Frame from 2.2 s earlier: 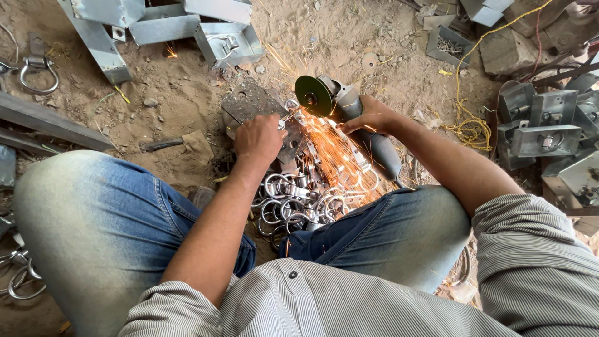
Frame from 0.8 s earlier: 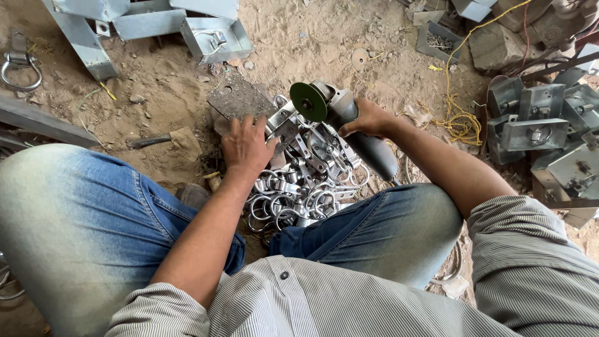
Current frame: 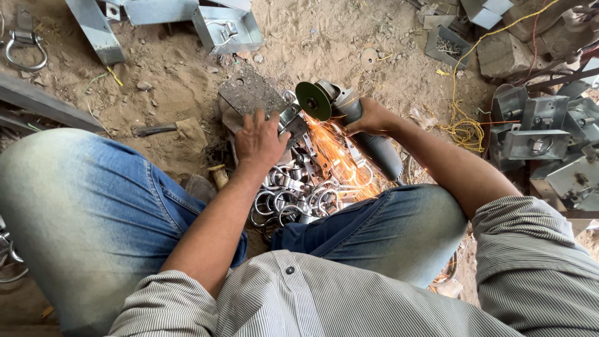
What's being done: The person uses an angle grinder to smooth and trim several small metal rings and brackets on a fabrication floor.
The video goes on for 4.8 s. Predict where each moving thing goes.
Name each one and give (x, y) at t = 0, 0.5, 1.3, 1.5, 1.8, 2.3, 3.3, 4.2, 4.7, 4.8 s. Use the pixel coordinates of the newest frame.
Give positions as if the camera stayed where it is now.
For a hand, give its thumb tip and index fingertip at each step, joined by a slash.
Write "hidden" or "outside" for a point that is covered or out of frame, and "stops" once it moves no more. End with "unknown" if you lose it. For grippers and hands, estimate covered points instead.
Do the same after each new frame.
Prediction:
angle grinder with green disc: (350, 112) (349, 113) (350, 109) (346, 106) (344, 102) (342, 101) (349, 107) (343, 100) (347, 104) (348, 105)
right hand: (346, 135)/(353, 112) (348, 135)/(351, 110) (347, 132)/(351, 109) (344, 129)/(347, 106) (342, 126)/(348, 103) (339, 125)/(350, 101) (348, 130)/(356, 108) (343, 122)/(348, 100) (345, 126)/(353, 102) (346, 128)/(355, 104)

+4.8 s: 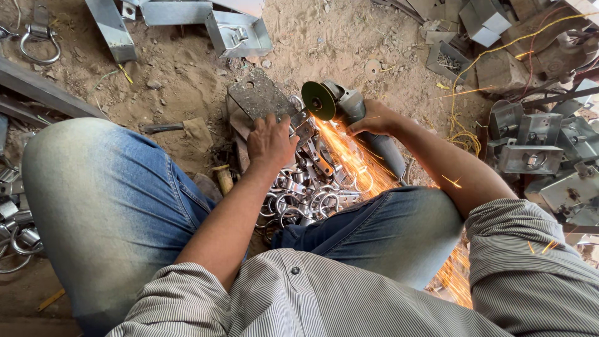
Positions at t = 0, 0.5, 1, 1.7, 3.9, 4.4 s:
angle grinder with green disc: (353, 111) (357, 120) (348, 106) (423, 107) (429, 148) (427, 153)
steel ring with flat bracket: (296, 122) (295, 121) (294, 122) (299, 87) hidden hidden
left hand: (297, 140)/(284, 121) (297, 140)/(282, 121) (296, 141)/(283, 121) (299, 114)/(285, 95) outside (321, 208)/(323, 205)
right hand: (350, 133)/(359, 111) (354, 140)/(364, 117) (346, 130)/(352, 109) (409, 127)/(417, 110) (422, 135)/(444, 125) (419, 140)/(439, 130)

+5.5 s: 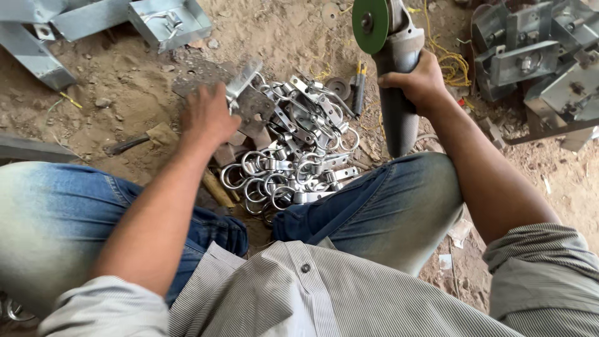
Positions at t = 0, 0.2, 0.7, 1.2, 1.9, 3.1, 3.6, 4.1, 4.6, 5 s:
angle grinder with green disc: (395, 66) (385, 62) (330, 59) (313, 75) (312, 77) (310, 75) (309, 75) (314, 77) (312, 75) (305, 68)
steel ring with flat bracket: (237, 87) (241, 86) (247, 86) (246, 88) (247, 91) stops
left hand: (237, 120)/(220, 79) (234, 123)/(221, 88) (239, 113)/(226, 86) (250, 113)/(228, 93) (252, 115)/(230, 98) (252, 115)/(229, 98) (253, 115)/(231, 99) (255, 115)/(232, 97) (256, 115)/(233, 100) (256, 116)/(235, 101)
right hand: (383, 80)/(398, 60) (373, 81)/(384, 60) (328, 80)/(332, 56) (316, 98)/(317, 76) (314, 101)/(313, 77) (313, 100)/(312, 75) (312, 99)/(314, 73) (316, 99)/(322, 74) (314, 98)/(321, 71) (307, 93)/(309, 66)

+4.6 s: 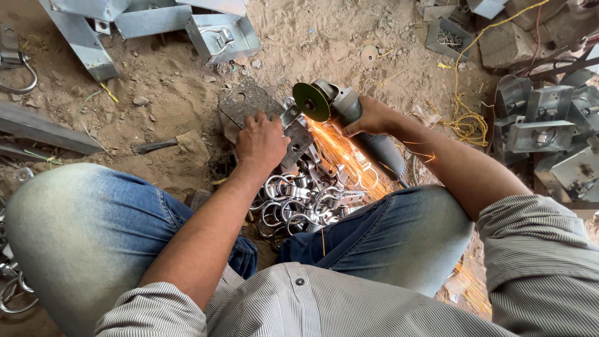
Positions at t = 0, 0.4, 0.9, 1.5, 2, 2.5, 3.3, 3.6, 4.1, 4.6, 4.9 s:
angle grinder with green disc: (348, 111) (344, 105) (349, 112) (340, 101) (343, 105) (348, 110) (350, 113) (344, 105) (340, 100) (345, 105) (347, 109)
right hand: (347, 134)/(356, 109) (342, 129)/(347, 102) (348, 134)/(353, 110) (338, 125)/(343, 100) (341, 127)/(347, 104) (345, 134)/(347, 110) (348, 135)/(354, 110) (342, 128)/(348, 102) (339, 125)/(338, 101) (344, 129)/(351, 106) (348, 132)/(351, 106)

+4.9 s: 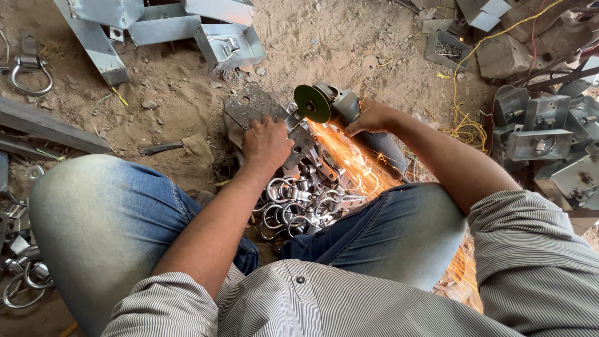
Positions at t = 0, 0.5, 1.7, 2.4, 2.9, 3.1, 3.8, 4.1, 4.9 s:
angle grinder with green disc: (348, 112) (369, 132) (354, 120) (352, 119) (351, 116) (358, 118) (356, 120) (352, 121) (351, 122)
left hand: (292, 144)/(278, 130) (290, 141)/(275, 129) (277, 133)/(273, 129) (279, 132)/(270, 127) (281, 131)/(271, 127) (276, 125)/(270, 124) (287, 150)/(269, 126) (285, 146)/(272, 123) (286, 145)/(274, 122)
right hand: (349, 134)/(351, 110) (369, 149)/(373, 126) (351, 141)/(358, 119) (349, 139)/(350, 120) (348, 137)/(352, 120) (355, 135)/(359, 115) (353, 142)/(358, 120) (350, 144)/(353, 123) (349, 145)/(350, 124)

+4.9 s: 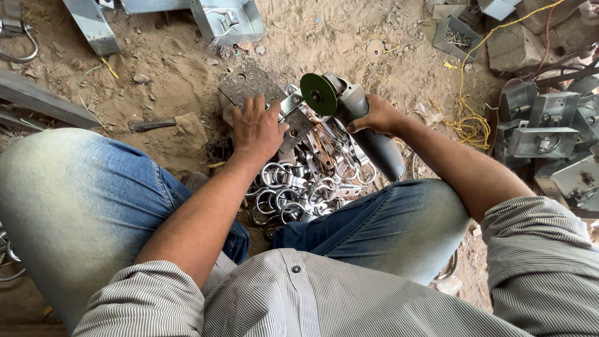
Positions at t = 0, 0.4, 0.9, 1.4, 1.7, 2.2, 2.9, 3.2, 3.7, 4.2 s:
angle grinder with green disc: (355, 109) (354, 107) (354, 106) (352, 100) (356, 107) (348, 94) (354, 104) (346, 93) stops
right hand: (351, 132)/(353, 111) (349, 129)/(354, 107) (352, 128)/(353, 106) (350, 124)/(358, 101) (354, 130)/(360, 104) (344, 117)/(354, 93) (351, 126)/(359, 103) (343, 117)/(352, 94) (344, 118)/(350, 94) (344, 117)/(357, 91)

